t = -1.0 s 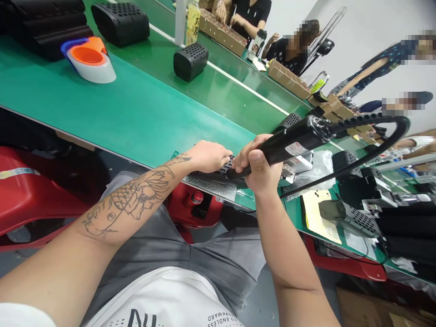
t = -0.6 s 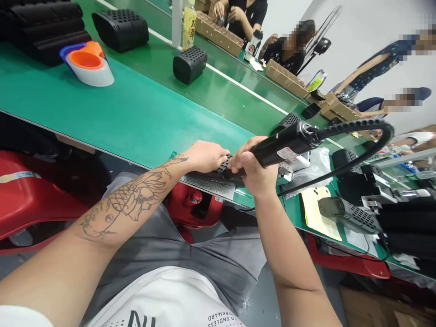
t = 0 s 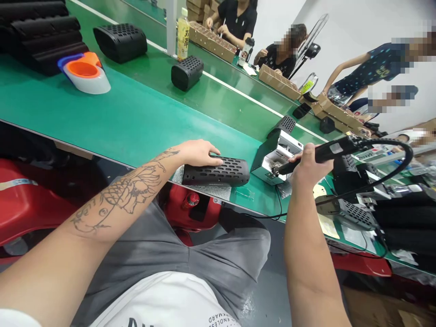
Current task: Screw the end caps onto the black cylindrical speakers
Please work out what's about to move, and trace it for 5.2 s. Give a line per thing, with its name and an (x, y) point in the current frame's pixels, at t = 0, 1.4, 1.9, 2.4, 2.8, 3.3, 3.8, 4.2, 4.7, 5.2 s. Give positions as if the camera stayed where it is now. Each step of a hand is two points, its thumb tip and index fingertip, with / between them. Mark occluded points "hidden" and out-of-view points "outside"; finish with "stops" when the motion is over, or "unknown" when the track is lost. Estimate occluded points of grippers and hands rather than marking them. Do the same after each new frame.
black corded electric screwdriver: (319, 154) (219, 143) (326, 132) (324, 156) (310, 165) (304, 168) (324, 188) (304, 167) (292, 167) (310, 163)
black perforated cylindrical speaker: (216, 172) hidden (215, 170) (227, 118) (232, 93) (236, 104) stops
black perforated cylindrical speaker: (187, 73) (187, 73) (187, 73) (187, 73) (187, 73) (202, 74) (202, 151) (209, 172) stops
right hand: (311, 138)/(310, 150) (177, 161)/(197, 161) (293, 125)/(284, 127) (304, 144)/(306, 151) (292, 158)/(292, 162) (289, 164)/(286, 164) (330, 187)/(299, 178) (296, 158)/(280, 159) (263, 168)/(264, 167) (300, 156)/(287, 155)

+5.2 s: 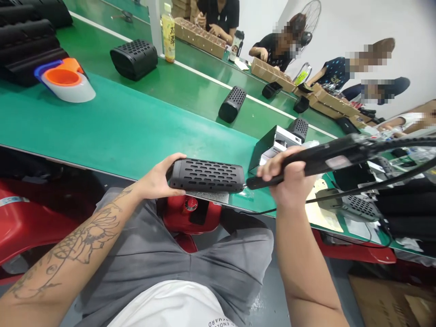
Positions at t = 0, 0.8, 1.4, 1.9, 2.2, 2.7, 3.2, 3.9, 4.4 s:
black corded electric screwdriver: (310, 163) (322, 160) (263, 151) (254, 156) (332, 132) (322, 150) (224, 141) (210, 152) (321, 133)
left hand: (186, 191)/(186, 157) (190, 192)/(189, 156) (190, 191)/(190, 156) (190, 191)/(189, 157) (189, 191)/(188, 158) (190, 190)/(189, 156) (193, 192)/(192, 156) (193, 193)/(192, 157) (211, 228)/(212, 206)
right hand: (298, 157)/(285, 154) (308, 154)/(287, 150) (223, 160)/(237, 156) (216, 168)/(228, 170) (310, 119)/(304, 131) (311, 134)/(306, 144) (195, 147)/(202, 141) (170, 173)/(193, 159) (308, 114)/(306, 129)

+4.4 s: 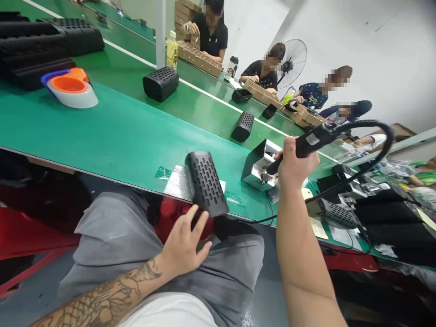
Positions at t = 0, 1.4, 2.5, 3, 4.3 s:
black corded electric screwdriver: (301, 147) (278, 168) (301, 163) (261, 158) (306, 157)
left hand: (205, 235)/(207, 211) (211, 193)/(220, 166) (217, 175)/(215, 164) (214, 169)/(205, 172) (212, 167)/(206, 170)
right hand: (290, 132)/(289, 144) (255, 170)/(256, 169) (291, 150)/(293, 159) (236, 154)/(241, 155) (296, 142)/(298, 153)

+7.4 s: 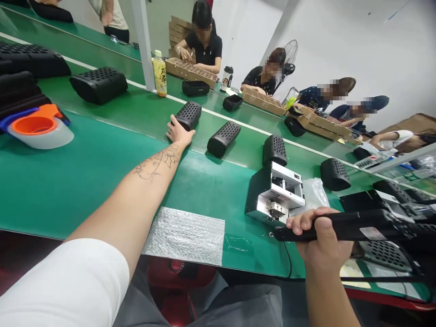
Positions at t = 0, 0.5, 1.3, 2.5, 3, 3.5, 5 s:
black corded electric screwdriver: (344, 227) (378, 289) (305, 276) (330, 206) (268, 307) hidden hidden
black perforated cylindrical speaker: (187, 117) (178, 186) (191, 236) (192, 229) (189, 229) (196, 226) (181, 257)
left hand: (195, 134)/(173, 114) (153, 211)/(147, 170) (161, 260)/(168, 205) (164, 250)/(163, 205) (165, 249)/(166, 205) (166, 254)/(169, 205) (181, 314)/(189, 306)
right hand: (319, 218)/(315, 216) (353, 279)/(329, 256) (250, 274)/(261, 252) (308, 190)/(310, 196) unknown

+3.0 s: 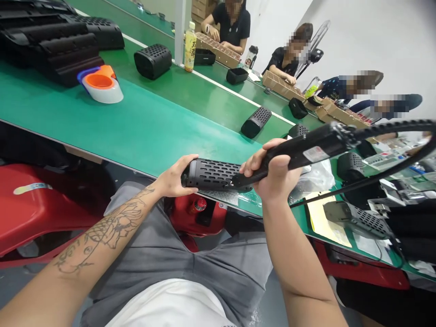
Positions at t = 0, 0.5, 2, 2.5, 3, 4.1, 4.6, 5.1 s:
black corded electric screwdriver: (293, 154) (308, 169) (312, 271) (316, 252) (320, 233) (273, 161) (273, 180) (332, 161)
left hand: (196, 187)/(199, 156) (198, 190)/(201, 156) (223, 200)/(223, 204) (223, 200)/(224, 203) (207, 209)/(207, 205) (202, 193)/(201, 157) (201, 194)/(201, 161) (203, 190)/(201, 158)
right hand: (286, 154)/(265, 149) (313, 167)/(291, 164) outside/(310, 277) unknown

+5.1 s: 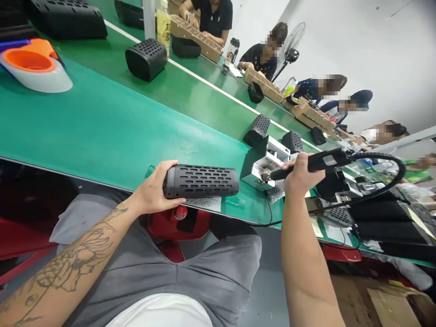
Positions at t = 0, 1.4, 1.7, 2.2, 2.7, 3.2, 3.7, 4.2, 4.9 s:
black corded electric screwdriver: (310, 163) (211, 161) (206, 165) (311, 176) (309, 164) (315, 184) (288, 171) (283, 175) (306, 165)
black perforated cylindrical speaker: (201, 182) (192, 182) (193, 183) (194, 188) (200, 183) stops
left hand: (182, 197)/(178, 162) (189, 200)/(183, 159) (190, 199)/(184, 159) (192, 218)/(169, 189) (203, 200)/(216, 171) (204, 196)/(218, 167) (204, 195)/(218, 166) (205, 195)/(217, 166) (210, 171)/(204, 161)
right hand: (304, 146)/(302, 158) (161, 178)/(187, 165) (158, 186)/(184, 173) (285, 172)/(263, 157) (302, 149)/(296, 157) (304, 179)/(286, 173) (259, 172)/(260, 170) (249, 179)/(253, 178) (296, 151)/(295, 159)

